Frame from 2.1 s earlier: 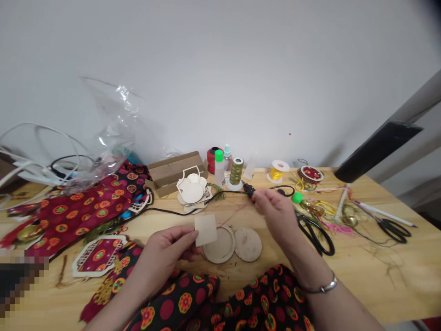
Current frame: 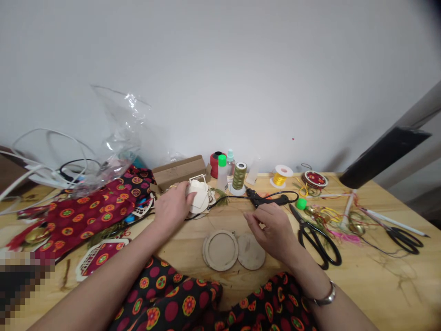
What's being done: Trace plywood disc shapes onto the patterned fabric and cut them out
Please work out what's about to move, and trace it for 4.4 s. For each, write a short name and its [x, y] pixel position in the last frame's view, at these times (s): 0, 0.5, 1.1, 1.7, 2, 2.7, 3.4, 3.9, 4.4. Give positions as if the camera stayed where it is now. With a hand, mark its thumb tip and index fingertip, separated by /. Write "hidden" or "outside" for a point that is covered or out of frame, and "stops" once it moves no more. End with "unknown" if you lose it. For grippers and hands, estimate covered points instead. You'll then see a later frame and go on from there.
clear plastic bag: [118, 131] [118, 131] [118, 131] [118, 131] [119, 131] [119, 132] [119, 132] [129, 133] [50, 114]
red and black patterned fabric scraps: [90, 210] [90, 210] [90, 210] [90, 210] [87, 210] [83, 210] [116, 189] [121, 193] [97, 195]
bunch of plywood cutout frames: hidden hidden hidden hidden hidden hidden hidden [130, 189] [117, 176]
left hand: [193, 191]/[189, 186] [196, 188]/[194, 185] [203, 207]/[196, 202] [152, 184]/[141, 170] unknown

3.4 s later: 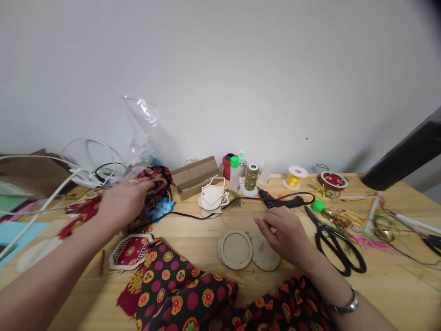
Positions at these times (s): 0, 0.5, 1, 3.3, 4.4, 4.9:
clear plastic bag: [140, 136] [151, 138] [92, 125] [54, 132] [53, 203] [76, 134]
red and black patterned fabric scraps: [141, 188] [145, 192] [129, 193] [143, 185] [154, 193] [154, 193]
plywood ring with lattice cutout: hidden hidden [145, 163] [251, 202] [242, 213] [242, 213]
bunch of plywood cutout frames: hidden [152, 188] [142, 176] [143, 164] [214, 196] [214, 196]
left hand: [145, 187]/[152, 181] [140, 194]/[149, 183] [133, 166]/[134, 156] [139, 175]/[138, 171] [183, 219]/[188, 209] [122, 170]/[77, 161]
right hand: [259, 217]/[268, 233] [258, 218]/[267, 233] [257, 217]/[267, 234] [262, 205]/[264, 216] [260, 212]/[257, 209] [257, 216]/[252, 213]

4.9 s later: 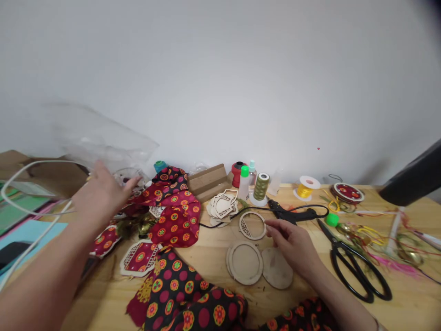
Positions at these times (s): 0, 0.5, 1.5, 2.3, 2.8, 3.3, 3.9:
clear plastic bag: [103, 143] [144, 149] [140, 149] stops
red and black patterned fabric scraps: [171, 208] [171, 208] hidden [209, 227] stops
left hand: [140, 175]/[100, 166] [153, 172]/[151, 163] unknown
right hand: [268, 227]/[263, 224] [266, 228]/[261, 226] [240, 297]/[232, 246] [243, 295]/[233, 246] [244, 291]/[233, 246] stops

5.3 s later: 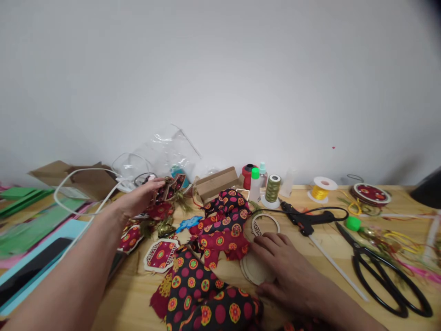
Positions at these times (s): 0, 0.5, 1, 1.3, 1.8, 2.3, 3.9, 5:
black fabric octagonal ornament with bells: [164, 191] [149, 182] [171, 196] [205, 220] [211, 223] [195, 221] [224, 220] [338, 251]
fan-shaped black fabric ornament: [176, 184] [161, 177] [184, 179] [224, 205] [239, 187] [238, 184] hidden [307, 246]
left hand: [168, 183]/[171, 182] [145, 171]/[161, 176] [158, 180]/[184, 178] [197, 198]/[215, 201] [203, 202]/[229, 204] [188, 205]/[211, 199] [193, 188]/[231, 191] [215, 183]/[227, 186]
right hand: [262, 290]/[247, 249] [258, 283]/[249, 247] [250, 242]/[243, 211] [209, 246]/[224, 169] [236, 192]/[235, 172] [241, 177]/[243, 176] [246, 229]/[245, 223] [341, 206]/[326, 212]

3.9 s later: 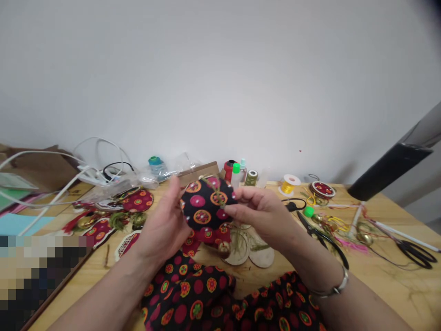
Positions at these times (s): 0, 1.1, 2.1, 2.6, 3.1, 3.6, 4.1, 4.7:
red and black patterned fabric scraps: [207, 239] [207, 239] [183, 193] [167, 222] [152, 249] [151, 230] stops
bunch of plywood cutout frames: hidden hidden [222, 213] [222, 213] [222, 213] [225, 209] [204, 188] [195, 190]
black fabric octagonal ornament with bells: [207, 203] [292, 223] [362, 239] [308, 224] [303, 254] [299, 258] [284, 221] [271, 243]
fan-shaped black fabric ornament: hidden [273, 223] [273, 223] [273, 223] [273, 223] [273, 223] [273, 223] [267, 202]
left hand: [178, 175]/[214, 180] [199, 173]/[210, 177] [177, 194]/[184, 175] unknown
right hand: [226, 209]/[225, 205] [297, 190]/[287, 196] [348, 191]/[322, 218] [305, 200]/[302, 204] [287, 235]/[285, 241] [291, 238]/[288, 244] [285, 203]/[284, 209] [273, 248]/[273, 202]

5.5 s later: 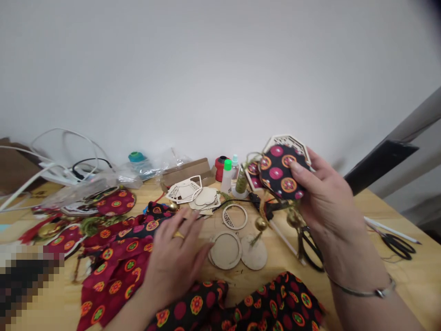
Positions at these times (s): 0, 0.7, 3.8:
red and black patterned fabric scraps: [124, 253] [122, 241] [145, 256]
black fabric octagonal ornament with bells: [284, 168] [185, 199] hidden
left hand: [203, 241]/[203, 219] [151, 242]/[169, 227] [141, 199]/[148, 201]
right hand: [288, 164]/[292, 143] [190, 200]/[193, 183] [259, 232]/[257, 236]

